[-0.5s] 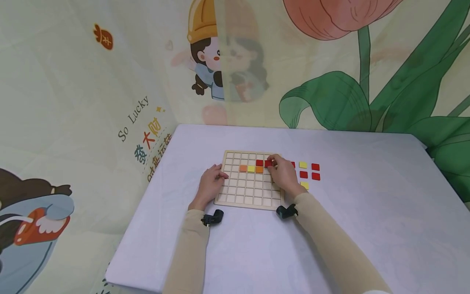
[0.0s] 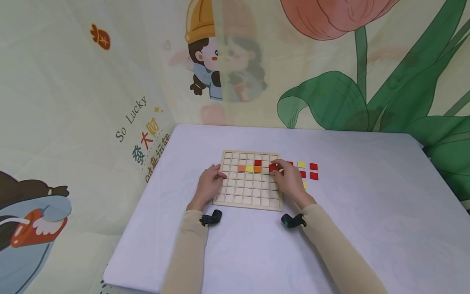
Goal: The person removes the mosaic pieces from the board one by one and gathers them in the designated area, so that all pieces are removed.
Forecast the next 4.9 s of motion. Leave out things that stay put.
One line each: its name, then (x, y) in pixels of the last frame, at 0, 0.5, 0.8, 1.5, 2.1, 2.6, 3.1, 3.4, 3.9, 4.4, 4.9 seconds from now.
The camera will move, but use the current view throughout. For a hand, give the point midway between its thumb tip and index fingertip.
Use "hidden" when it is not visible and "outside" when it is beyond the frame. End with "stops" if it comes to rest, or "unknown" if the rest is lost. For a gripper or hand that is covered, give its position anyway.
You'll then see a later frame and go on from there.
red square mosaic tile: (272, 167) (283, 173) (291, 177) (310, 182) (314, 185) stops
right hand: (271, 167) (283, 174) (290, 177) (311, 181) (317, 184) (317, 185) (318, 186) (319, 185) (321, 181) (315, 177) (290, 176)

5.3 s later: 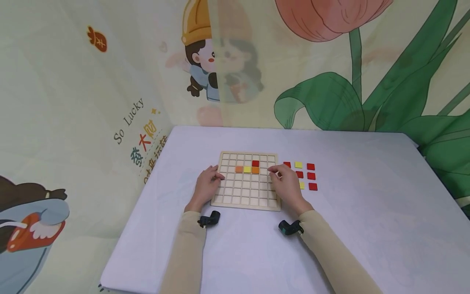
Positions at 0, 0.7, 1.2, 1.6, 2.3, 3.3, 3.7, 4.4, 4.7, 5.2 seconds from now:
orange square mosaic tile: (255, 171) (255, 171) (255, 170) (255, 170) (255, 170) (268, 172) (278, 178) (289, 189) stops
right hand: (268, 173) (256, 170) (254, 171) (254, 170) (254, 171) (265, 173) (276, 179) (288, 189) (289, 193) (289, 194)

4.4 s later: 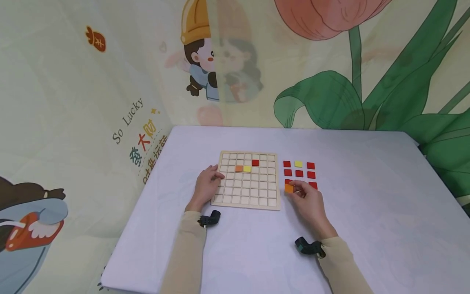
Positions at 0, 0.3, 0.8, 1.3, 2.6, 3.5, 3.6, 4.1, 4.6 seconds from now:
right hand: (288, 189) (289, 193) (289, 193) (289, 194) (290, 194) (293, 190) (293, 189) (279, 184) (262, 176)

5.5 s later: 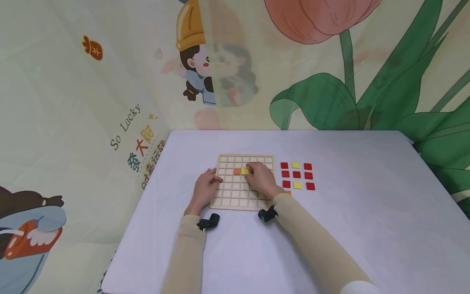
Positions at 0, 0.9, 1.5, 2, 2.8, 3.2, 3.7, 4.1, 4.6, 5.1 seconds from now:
yellow square mosaic tile: (245, 171) (245, 171) (245, 171) (245, 171) (256, 180) (268, 184) (279, 185) (288, 188) (297, 189) (299, 192)
right hand: (245, 171) (244, 172) (244, 172) (244, 172) (254, 182) (267, 184) (278, 185) (288, 188) (298, 191) (300, 193)

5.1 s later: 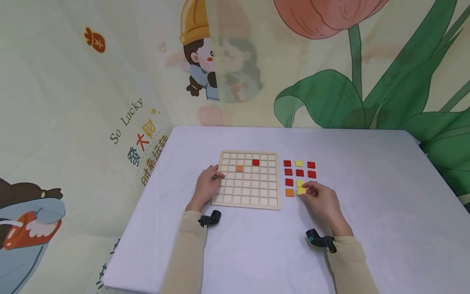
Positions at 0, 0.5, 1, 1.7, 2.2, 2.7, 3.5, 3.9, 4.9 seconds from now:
right hand: (302, 192) (302, 195) (302, 195) (302, 194) (302, 193) (302, 187) (266, 183) (259, 176) (257, 162)

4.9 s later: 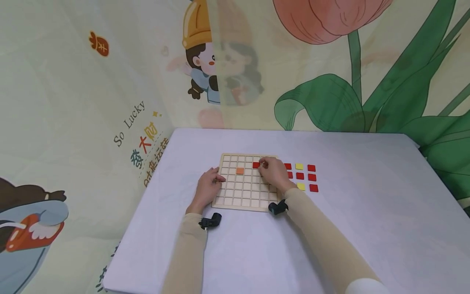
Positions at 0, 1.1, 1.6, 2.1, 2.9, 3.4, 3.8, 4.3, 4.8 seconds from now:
red square mosaic tile: (256, 165) (256, 165) (256, 165) (258, 166) (270, 173) (282, 179) (292, 185) (303, 189) (307, 191)
right hand: (258, 165) (256, 164) (255, 165) (256, 166) (269, 173) (281, 179) (292, 185) (302, 189) (306, 191)

